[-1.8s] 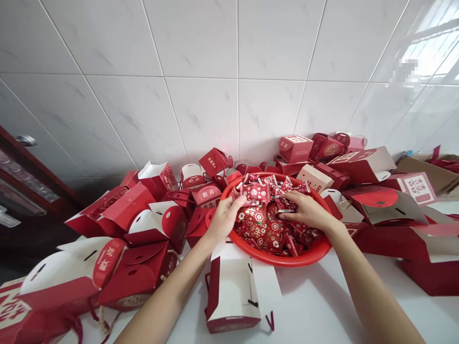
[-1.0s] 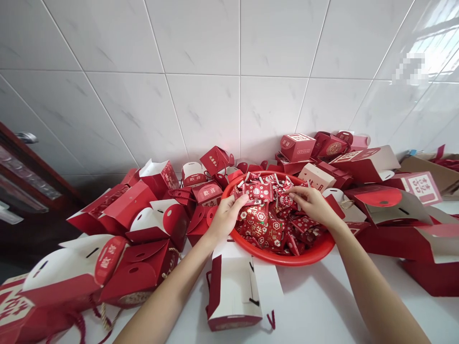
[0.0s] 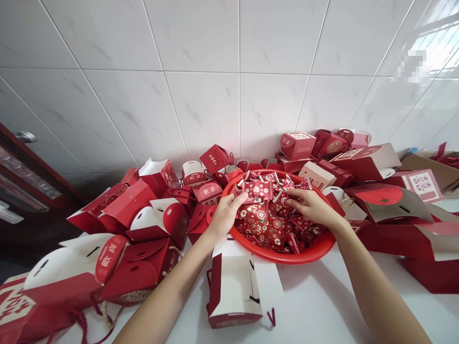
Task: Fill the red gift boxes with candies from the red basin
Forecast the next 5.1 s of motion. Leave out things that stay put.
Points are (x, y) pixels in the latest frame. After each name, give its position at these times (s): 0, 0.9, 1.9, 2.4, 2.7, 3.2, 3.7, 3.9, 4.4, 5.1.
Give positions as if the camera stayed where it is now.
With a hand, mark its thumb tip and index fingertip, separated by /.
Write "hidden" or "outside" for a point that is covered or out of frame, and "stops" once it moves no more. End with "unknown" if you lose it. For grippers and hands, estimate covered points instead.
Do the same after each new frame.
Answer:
handful of red patterned candy packets: (255, 200) (254, 201) (253, 202) (245, 195) (242, 191) (243, 191) (241, 192) (241, 192) (244, 191) (245, 192)
left hand: (250, 192)/(251, 203) (246, 192)/(248, 199) (245, 192)/(245, 198) (235, 188)/(236, 187) (231, 187)/(232, 186) (229, 186)/(230, 185) (229, 186)/(232, 185) (230, 186)/(231, 185) (232, 187)/(232, 186) (239, 185)/(240, 188)
right hand: (287, 200)/(280, 201) (287, 190)/(283, 188) (284, 203)/(275, 198) (296, 238)/(271, 208) (292, 233)/(272, 205) (275, 216)/(266, 206) (253, 203)/(252, 191) (280, 213)/(286, 210) (294, 250)/(284, 230) (262, 198)/(259, 195)

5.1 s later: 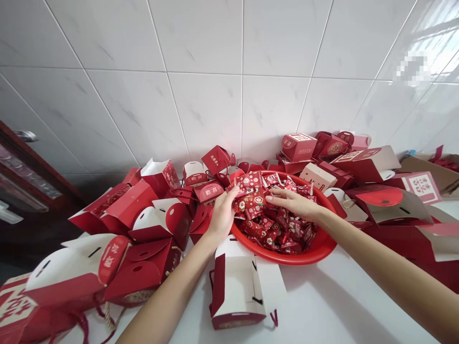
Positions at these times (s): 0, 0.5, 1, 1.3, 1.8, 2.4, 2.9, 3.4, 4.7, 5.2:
right hand: (264, 199)/(260, 196) (279, 206)/(276, 204) (295, 231)/(296, 226) (294, 209)/(289, 211) (293, 213)/(291, 216) (270, 199)/(271, 199) (276, 189)/(278, 195) (275, 200)/(281, 204) (291, 181)/(283, 176) (290, 193)/(279, 179)

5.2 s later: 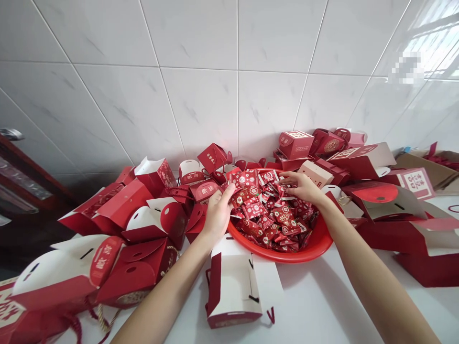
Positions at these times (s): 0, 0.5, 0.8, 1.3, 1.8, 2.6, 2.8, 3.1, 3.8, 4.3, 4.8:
red candy packet with gold emblem: hidden hidden hidden hidden hidden hidden hidden hidden (295, 195) (285, 213) (291, 191)
right hand: (287, 191)/(277, 176) (300, 178)/(294, 175) (295, 199)/(290, 190) (307, 189)/(297, 180) (288, 193)/(281, 186) (302, 196)/(291, 194) (302, 203)/(286, 197) (305, 210)/(305, 207) (298, 184)/(300, 187) (284, 214)/(283, 206) (286, 192)/(291, 186)

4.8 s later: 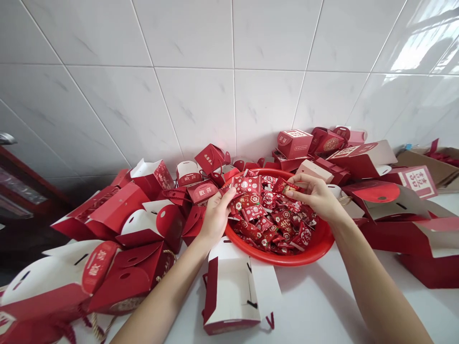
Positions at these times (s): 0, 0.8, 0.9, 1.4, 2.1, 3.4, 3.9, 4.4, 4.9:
red gift box with white lining and cord handles: (232, 291) (232, 291) (232, 291) (232, 291) (232, 291) (232, 291) (232, 291) (244, 332) (243, 339)
handful of red patterned candy packets: (247, 192) (251, 203) (252, 205) (247, 205) (248, 205) (263, 216) (245, 296) (234, 339) outside
red candy packet with gold emblem: (289, 192) (280, 185) (279, 188) (265, 197) hidden hidden hidden hidden (260, 310)
left hand: (238, 187)/(241, 189) (253, 198)/(253, 206) (255, 200)/(256, 205) (255, 201)/(255, 210) (255, 202)/(257, 201) (249, 224)/(238, 223) (207, 278)/(217, 293) outside/(220, 290) (229, 341)/(222, 270)
right hand: (284, 193)/(289, 187) (279, 192)/(281, 185) (273, 195)/(274, 189) (263, 198)/(262, 199) (275, 195)/(278, 194) (266, 221)/(281, 218) (257, 280)/(270, 280) (246, 312)/(257, 308) (234, 281)/(246, 270)

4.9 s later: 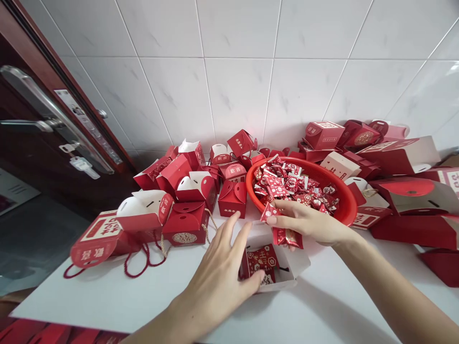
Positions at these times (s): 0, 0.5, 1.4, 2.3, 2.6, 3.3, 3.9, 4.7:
red gift box with white lining and cord handles: (267, 267) (268, 265) (269, 259) (271, 264) (280, 267) (290, 277) (292, 294) (296, 284)
handful of red patterned candy packets: (267, 256) (270, 245) (269, 245) (273, 253) (273, 253) (290, 275) (294, 290) hidden
red candy packet with gold emblem: (288, 237) (284, 230) (277, 234) (277, 272) (277, 272) (292, 293) (295, 304) hidden
left hand: (256, 267)/(251, 224) (262, 220)/(271, 210) (253, 232)/(260, 229) (244, 245)/(271, 232) (254, 245)/(282, 233) (268, 249)/(283, 251) (257, 291)/(291, 260) (268, 295)/(278, 316)
right hand: (266, 225)/(273, 223) (288, 241)/(264, 220) (282, 235)/(269, 241) (288, 237)/(282, 240) (314, 247)/(304, 236) (301, 310)/(298, 245) (300, 321)/(304, 257) (290, 315)/(295, 251)

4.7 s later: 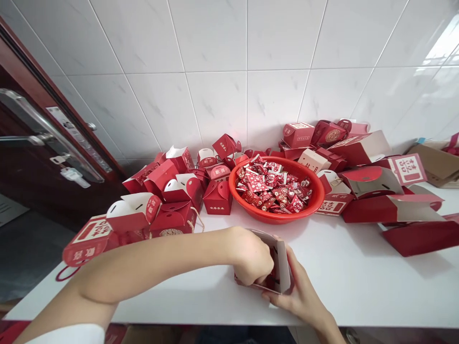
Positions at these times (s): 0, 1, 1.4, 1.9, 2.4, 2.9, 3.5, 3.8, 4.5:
red gift box with white lining and cord handles: (267, 263) (262, 263) (260, 261) (262, 251) (260, 248) (261, 251) (263, 254) (264, 250) (280, 253)
handful of red patterned candy packets: hidden (261, 261) (258, 257) (260, 245) hidden hidden hidden hidden hidden
left hand: (242, 274)/(244, 285) (246, 253)/(244, 263) (251, 249)/(248, 262) (252, 240)/(250, 211) (260, 245)/(262, 250) (250, 246)/(246, 222) (260, 287)/(258, 251) (259, 278)/(257, 246) (266, 287)/(276, 243)
right hand: (264, 292)/(271, 239) (263, 290)/(270, 237) (262, 288)/(270, 235) (286, 268)/(288, 222) (279, 261)/(274, 241) (269, 260)/(268, 239) (273, 260)/(276, 231) (292, 256)/(289, 241) (281, 273)/(288, 246)

